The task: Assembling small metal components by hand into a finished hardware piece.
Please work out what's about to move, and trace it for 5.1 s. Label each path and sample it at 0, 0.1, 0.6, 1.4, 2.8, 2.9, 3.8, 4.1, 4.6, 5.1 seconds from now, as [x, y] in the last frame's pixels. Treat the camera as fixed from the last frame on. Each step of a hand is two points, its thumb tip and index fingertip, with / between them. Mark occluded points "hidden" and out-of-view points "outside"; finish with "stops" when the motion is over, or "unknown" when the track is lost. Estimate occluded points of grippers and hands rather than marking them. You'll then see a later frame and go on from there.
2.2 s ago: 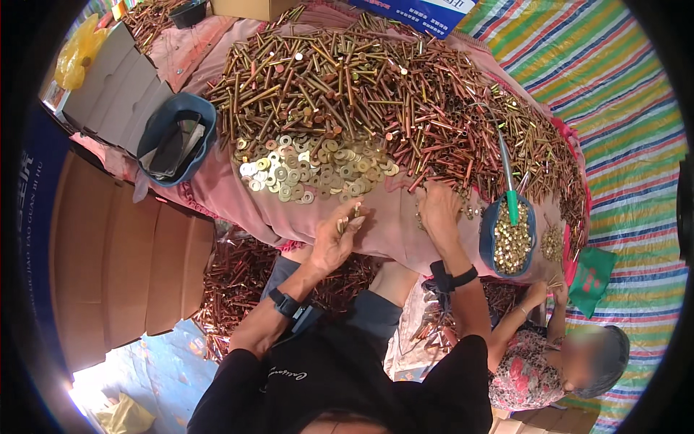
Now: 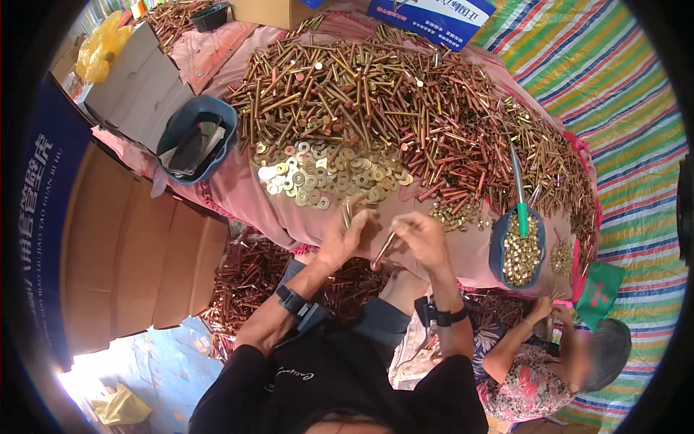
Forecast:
brass-coloured bolt: [348, 215] [356, 217] [365, 219] [364, 222] [363, 228] [363, 225] [358, 221] [360, 221] stops
brass-coloured bolt: [345, 219] [352, 223] [359, 226] hidden hidden hidden hidden hidden hidden hidden
flat brass washer: hidden hidden [403, 187] [367, 218] hidden hidden hidden hidden hidden hidden
left hand: [373, 221]/[375, 205] [368, 218]/[367, 199] [373, 223]/[379, 213] [367, 221]/[362, 190] [371, 228]/[372, 200] [368, 227]/[368, 204] [368, 219]/[368, 197] [370, 221]/[369, 199] stops
right hand: [395, 224]/[392, 223] [390, 215]/[389, 215] [400, 189]/[397, 189] [429, 199]/[428, 186] [369, 220]/[370, 196] [382, 223]/[384, 205] [434, 193]/[436, 195] [438, 201]/[440, 199] [436, 193]/[443, 196] [433, 193]/[436, 188]

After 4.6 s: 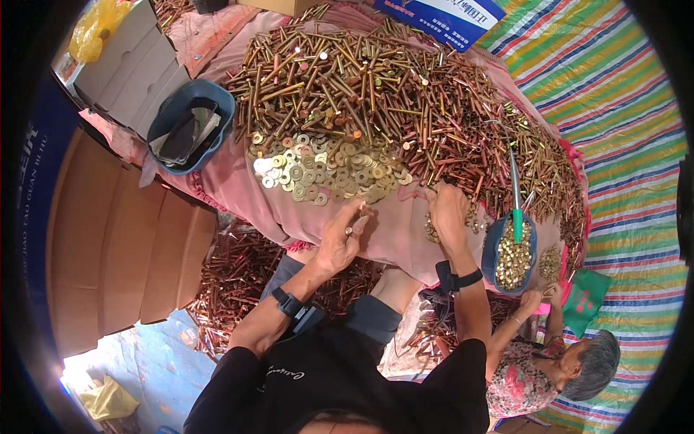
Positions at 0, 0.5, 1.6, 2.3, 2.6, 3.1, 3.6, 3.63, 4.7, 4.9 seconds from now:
brass-coloured bolt: [355, 220] [360, 221] [363, 223] [361, 222] [362, 222] [367, 220] [378, 221] [377, 221] [391, 213] [372, 225]
small brass nut: hidden [427, 188] [370, 209] [371, 209] [374, 210] hidden hidden hidden hidden hidden
left hand: [362, 220]/[364, 200] [363, 221]/[369, 201] [356, 234]/[371, 204] [352, 232]/[371, 209] [353, 229]/[371, 209] [360, 232]/[375, 212] [374, 234]/[384, 208] [375, 234]/[384, 208] [384, 233]/[390, 208] [370, 237]/[382, 207]
right hand: [432, 192]/[438, 196] [429, 193]/[432, 188] [374, 210]/[378, 201] [370, 214]/[376, 206] [369, 215]/[378, 210] [372, 213]/[381, 219] [388, 212]/[394, 202] [389, 212]/[393, 201] [394, 202]/[399, 199] [381, 215]/[380, 207]

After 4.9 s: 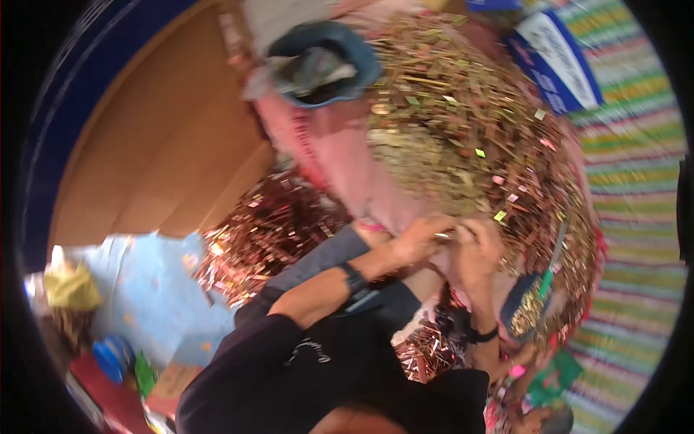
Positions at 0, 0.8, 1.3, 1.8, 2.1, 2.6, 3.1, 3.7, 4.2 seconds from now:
right hand: [462, 230]/[465, 223] [456, 233]/[468, 236] [460, 234]/[469, 236] [464, 243]/[474, 231] [463, 243]/[471, 243] [467, 244]/[473, 240] [471, 234]/[475, 230] [470, 235]/[468, 224] [464, 234]/[471, 226]

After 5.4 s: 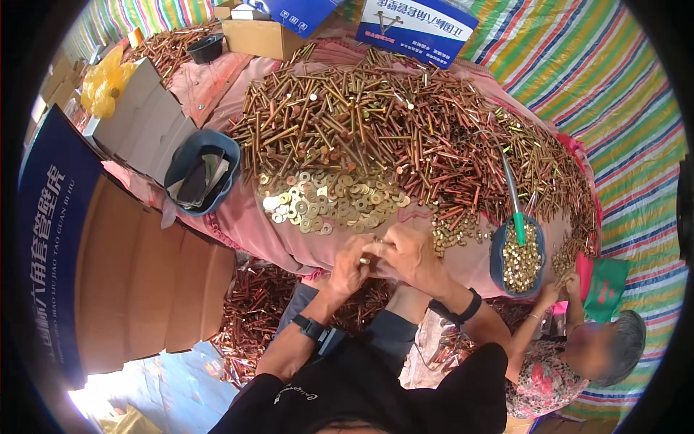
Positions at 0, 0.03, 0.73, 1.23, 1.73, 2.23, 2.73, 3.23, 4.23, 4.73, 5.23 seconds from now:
brass-coloured bolt: hidden hidden hidden [348, 234] [363, 232] [369, 236] [374, 241] [372, 240] [374, 238] stops
flat brass washer: hidden hidden hidden hidden [392, 190] [396, 199] [377, 235] [373, 240] hidden hidden hidden
left hand: [360, 261]/[373, 239] [360, 262]/[372, 239] [360, 262]/[373, 241] [364, 222]/[366, 220] [366, 239]/[369, 233] [372, 240]/[373, 233] [375, 244]/[377, 232] [379, 247]/[375, 224] [377, 242]/[379, 232] stops
right hand: [374, 249]/[382, 234] [375, 251]/[382, 235] [370, 252]/[377, 243] [393, 236]/[395, 239] [395, 185]/[399, 187] [402, 203]/[406, 198] [381, 221]/[380, 221] [443, 206]/[445, 205] [424, 221]/[424, 216] [387, 231]/[384, 219] [398, 224]/[395, 214]

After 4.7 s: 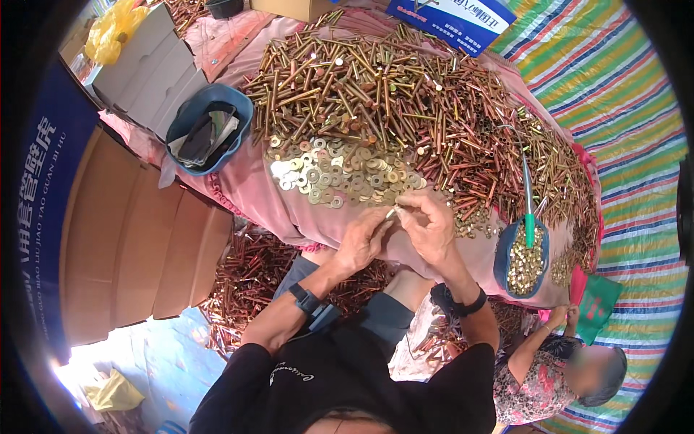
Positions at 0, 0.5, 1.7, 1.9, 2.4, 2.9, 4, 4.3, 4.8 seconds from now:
copper-coloured metal sleeve: [399, 207] [405, 204] [413, 197] [397, 215] hidden hidden hidden hidden hidden
small brass nut: hidden hidden hidden hidden [416, 207] [397, 212] [393, 215] [389, 219] hidden
right hand: [402, 212]/[401, 199] [414, 206]/[412, 195] [427, 193]/[428, 188] [409, 205]/[419, 187] [414, 211]/[420, 204] [402, 214]/[398, 203] [395, 217]/[399, 202] [390, 218]/[397, 200] [386, 226]/[396, 212]

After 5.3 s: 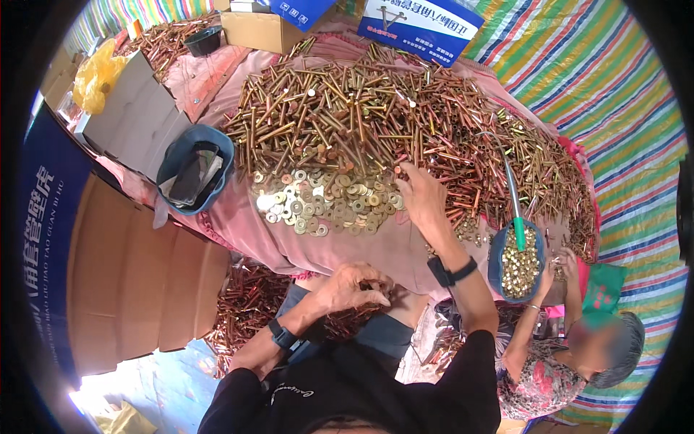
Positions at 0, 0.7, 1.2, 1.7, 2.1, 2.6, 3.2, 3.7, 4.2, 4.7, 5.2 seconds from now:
brass-coloured bolt: [400, 171] [361, 228] [378, 238] [377, 245] [372, 242] [375, 241] [377, 239] [372, 251] [364, 246] [377, 241] [376, 248]
flat brass washer: hidden hidden [396, 201] [379, 242] [374, 243] hidden hidden hidden hidden hidden hidden
copper-coloured metal sleeve: hidden hidden hidden hidden hidden [412, 180] [391, 225] hidden hidden hidden hidden
small brass nut: hidden hidden hidden hidden hidden hidden hidden hidden hidden [408, 222] [378, 244]
left hand: [385, 301]/[389, 283] [365, 233]/[371, 237] [377, 246]/[378, 240] [381, 248]/[377, 238] [376, 250]/[375, 229] [378, 247]/[378, 235] [377, 248]/[380, 231] [372, 251]/[376, 233] [374, 248]/[370, 228] [377, 248]/[378, 224] [379, 250]/[383, 228]
right hand: [397, 179]/[404, 172] [399, 225]/[398, 215] [398, 211]/[396, 214] [406, 192]/[411, 193] [395, 186]/[398, 199] [410, 179]/[410, 188] [385, 236]/[407, 201] [378, 248]/[377, 234] [426, 214]/[434, 214] [413, 223]/[403, 215] [382, 245]/[379, 231]

